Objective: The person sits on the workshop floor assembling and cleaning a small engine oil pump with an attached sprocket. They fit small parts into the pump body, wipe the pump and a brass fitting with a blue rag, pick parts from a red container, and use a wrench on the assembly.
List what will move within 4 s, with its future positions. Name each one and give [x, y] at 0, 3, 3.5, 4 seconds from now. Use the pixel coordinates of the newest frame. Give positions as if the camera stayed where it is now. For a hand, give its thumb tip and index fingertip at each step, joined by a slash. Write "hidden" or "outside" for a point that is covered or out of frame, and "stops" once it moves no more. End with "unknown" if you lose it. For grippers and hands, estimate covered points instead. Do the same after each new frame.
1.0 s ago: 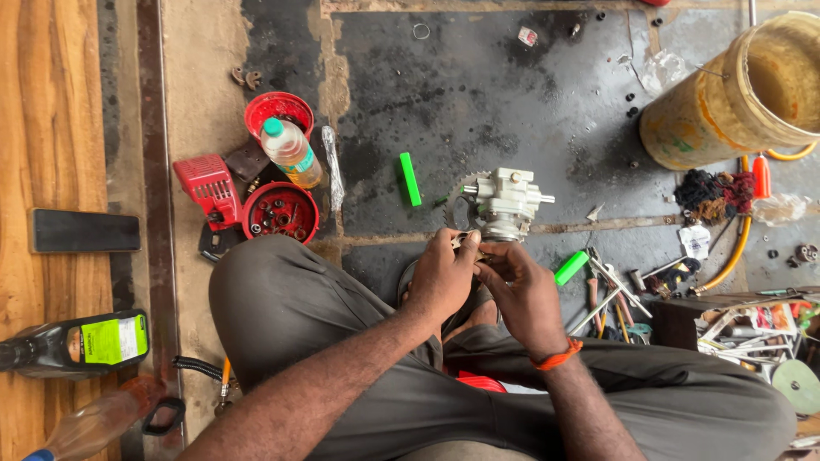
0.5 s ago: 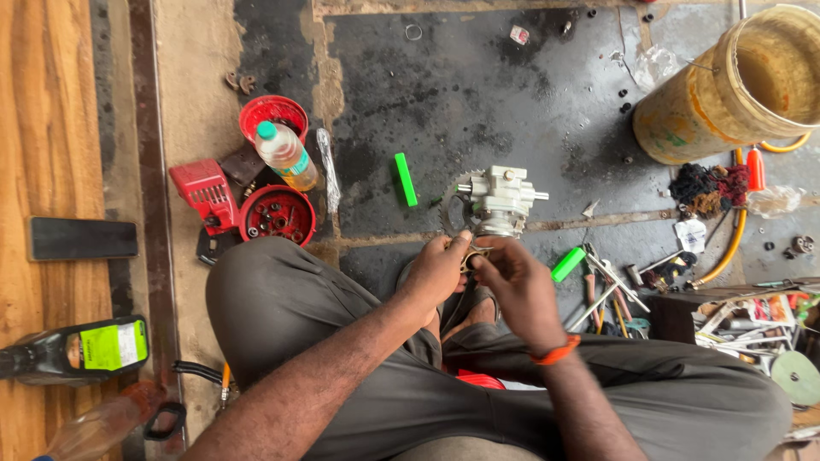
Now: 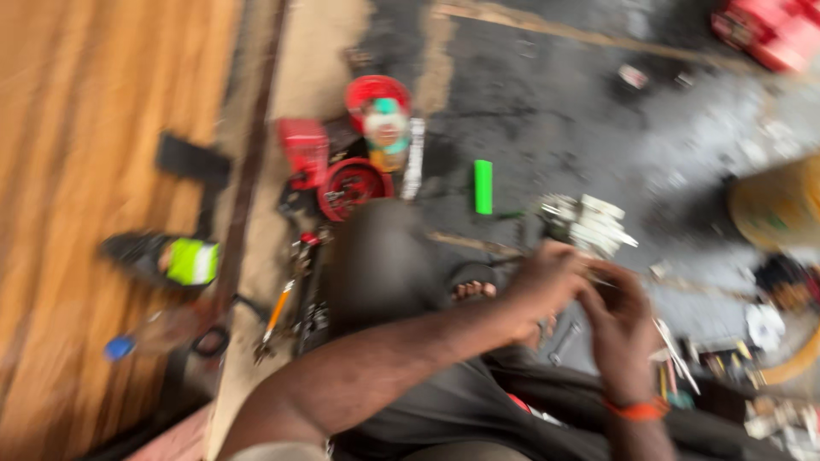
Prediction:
left hand: [590, 257]/[595, 275] [363, 194]/[355, 189] stops
right hand: [581, 286]/[593, 264] [797, 403]/[816, 395] unknown

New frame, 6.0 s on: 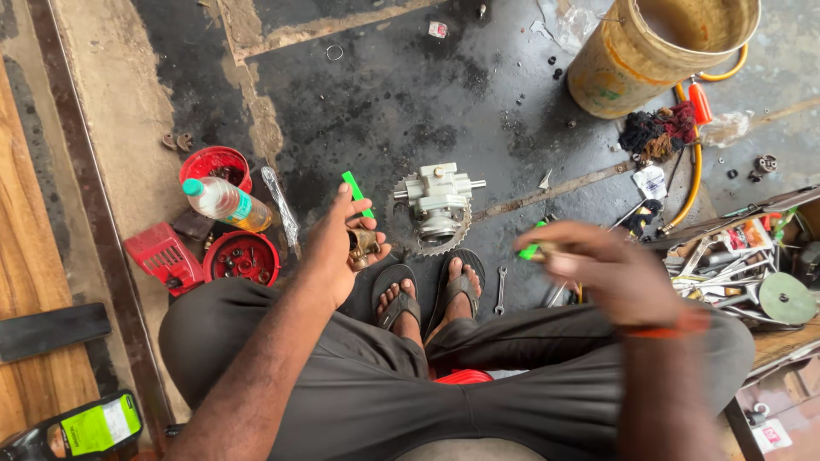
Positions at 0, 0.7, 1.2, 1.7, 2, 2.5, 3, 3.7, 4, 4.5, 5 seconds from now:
brass fitting: [361, 245] [396, 257] [432, 265] [425, 261] [427, 261] [428, 256] [419, 262] [423, 263] [430, 264] [428, 268] [436, 276]
small dark sealing ring: hidden hidden hidden hidden hidden [479, 255] [485, 263] [468, 265] [445, 255] [429, 258] hidden
left hand: [347, 189]/[371, 204] [390, 219]/[406, 232] [426, 233]/[434, 232] [427, 232]/[432, 231] [424, 229]/[433, 232] [432, 240]/[436, 225] [419, 233]/[426, 231] [421, 234]/[428, 234] [425, 235]/[434, 236] [427, 234]/[436, 239] [436, 241]/[441, 237]
right hand: [563, 266]/[534, 247] [547, 217]/[552, 212] [429, 264]/[443, 242] [414, 271]/[432, 249] [422, 268]/[438, 247] [484, 251]/[465, 237] [493, 250]/[473, 246] [478, 264]/[455, 256] [455, 257]/[453, 248] [432, 262]/[439, 252] [444, 255]/[430, 243]

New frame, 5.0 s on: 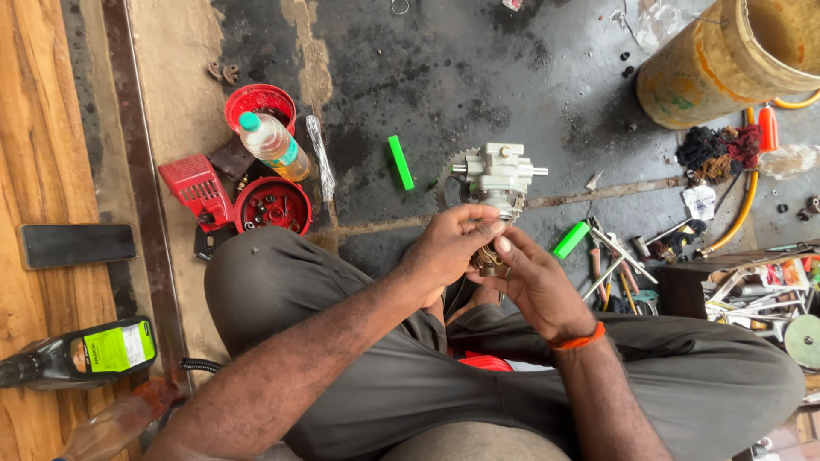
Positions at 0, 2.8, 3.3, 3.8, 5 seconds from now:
brass fitting: [487, 259] hidden [354, 186] [481, 256] [477, 285]
blue rag: hidden hidden hidden [800, 292] [524, 253]
right hand: [504, 239]/[486, 224] [684, 336]/[676, 329] [527, 377]/[551, 354] [759, 301]/[805, 261] [526, 240]/[527, 234]

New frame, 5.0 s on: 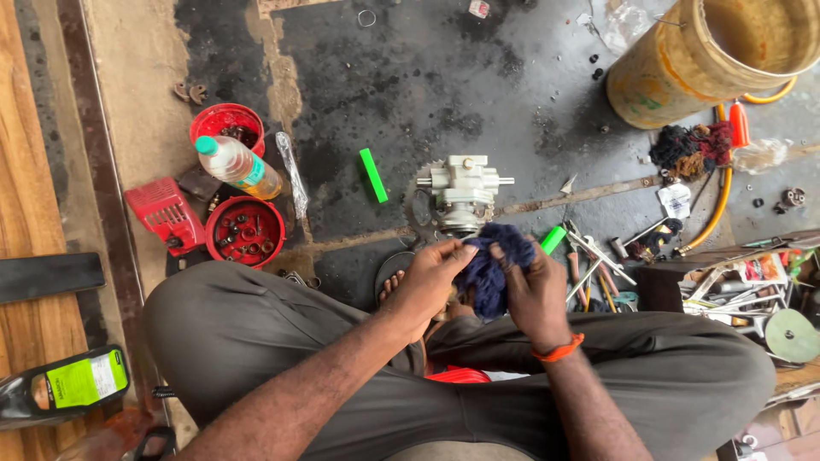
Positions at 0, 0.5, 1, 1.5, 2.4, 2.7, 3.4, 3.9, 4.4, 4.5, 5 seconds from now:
brass fitting: [448, 301] [450, 291] [451, 281] [453, 279] [442, 284] [443, 282] [459, 267] [458, 275] [464, 279] [468, 278] [470, 290]
blue rag: [493, 266] [491, 259] [492, 268] [513, 274] [492, 294] stops
left hand: [470, 252]/[477, 259] [477, 256]/[478, 253] [483, 249]/[483, 259] [482, 250]/[484, 256] [469, 248]/[470, 253] [441, 221]/[465, 241] [459, 236]/[469, 234] [460, 243]/[469, 243] [463, 248]/[469, 244] [461, 242]/[469, 244] [469, 248]/[457, 256]
right hand: [498, 252]/[499, 245] [497, 278]/[492, 239] [502, 249]/[490, 241] [515, 238]/[506, 237] [472, 275]/[486, 232] [475, 268]/[486, 237] [456, 277]/[466, 242] [472, 266]/[470, 237] [448, 304]/[469, 244] [454, 301]/[470, 246] [449, 307]/[471, 260]

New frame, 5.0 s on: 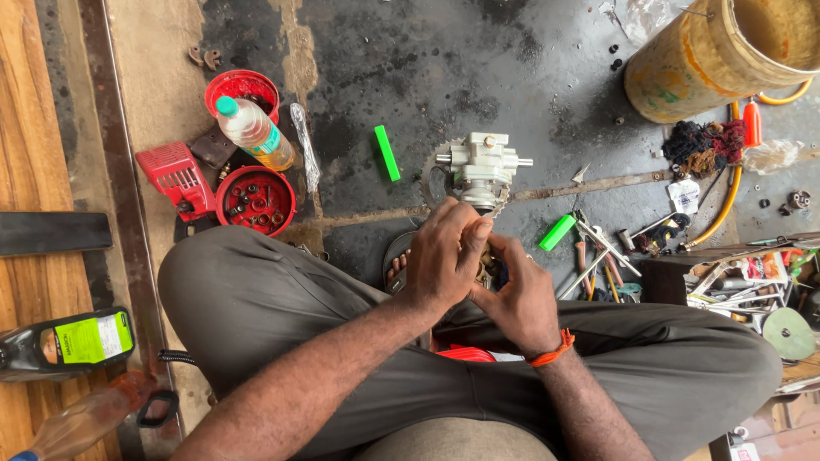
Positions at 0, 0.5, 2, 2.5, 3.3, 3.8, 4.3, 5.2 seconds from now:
brass fitting: [486, 265] [470, 250] [287, 163] hidden hidden hidden hidden hidden
red and white spouted pouch: [764, 268] [764, 268] [764, 268] [764, 268] [764, 268] [749, 289] [736, 309] [714, 251]
left hand: [490, 221]/[475, 231] [474, 194]/[465, 211] [303, 128]/[305, 149] unknown
right hand: [462, 283]/[486, 237] [452, 266]/[481, 229] [691, 343]/[686, 335] [622, 321]/[626, 324] [701, 331]/[709, 346] [692, 290]/[701, 289] [717, 305]/[729, 306] [760, 271]/[746, 258]

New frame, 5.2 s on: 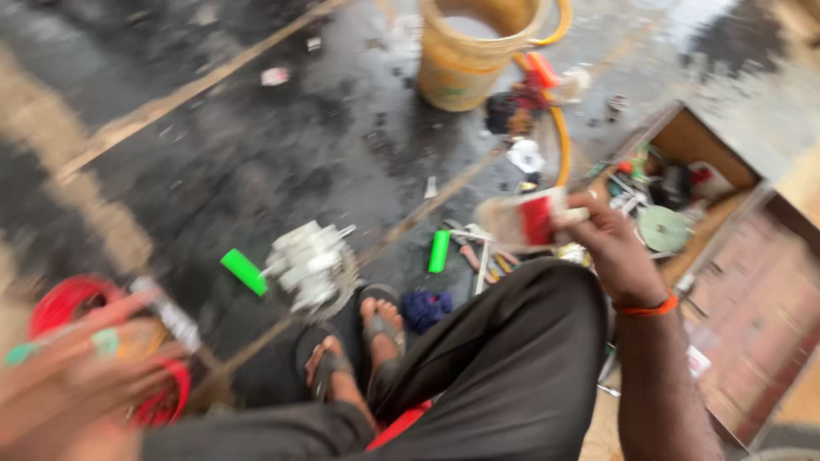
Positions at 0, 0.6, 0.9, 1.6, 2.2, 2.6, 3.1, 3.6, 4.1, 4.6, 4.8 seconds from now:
brass fitting: hidden [297, 344] [305, 342] [310, 349] [316, 353] [321, 348] [324, 354] [347, 354] [298, 345] stops
red and white spouted pouch: [528, 220] [313, 303] [315, 302] [320, 313] [332, 318] [334, 310] [335, 317] [340, 312] [314, 317] [311, 329] [313, 325]
left hand: [236, 332]/[223, 320] [321, 331]/[322, 324] [328, 330]/[325, 323] [334, 344]/[320, 335] [343, 354]/[331, 341] [346, 347]/[334, 337] [348, 356]/[341, 342] [365, 355]/[349, 346] [321, 349]/[308, 345] [332, 347]/[318, 339] [331, 345]/[318, 337]
right hand: [564, 221]/[553, 212] [356, 320]/[345, 297] [348, 320]/[342, 317] [359, 307]/[350, 311] [349, 317]/[338, 299] [359, 288]/[344, 280] [353, 314]/[343, 301] [350, 296]/[334, 303] [357, 310]/[356, 304] [355, 330]/[348, 323] [354, 320]/[348, 318]

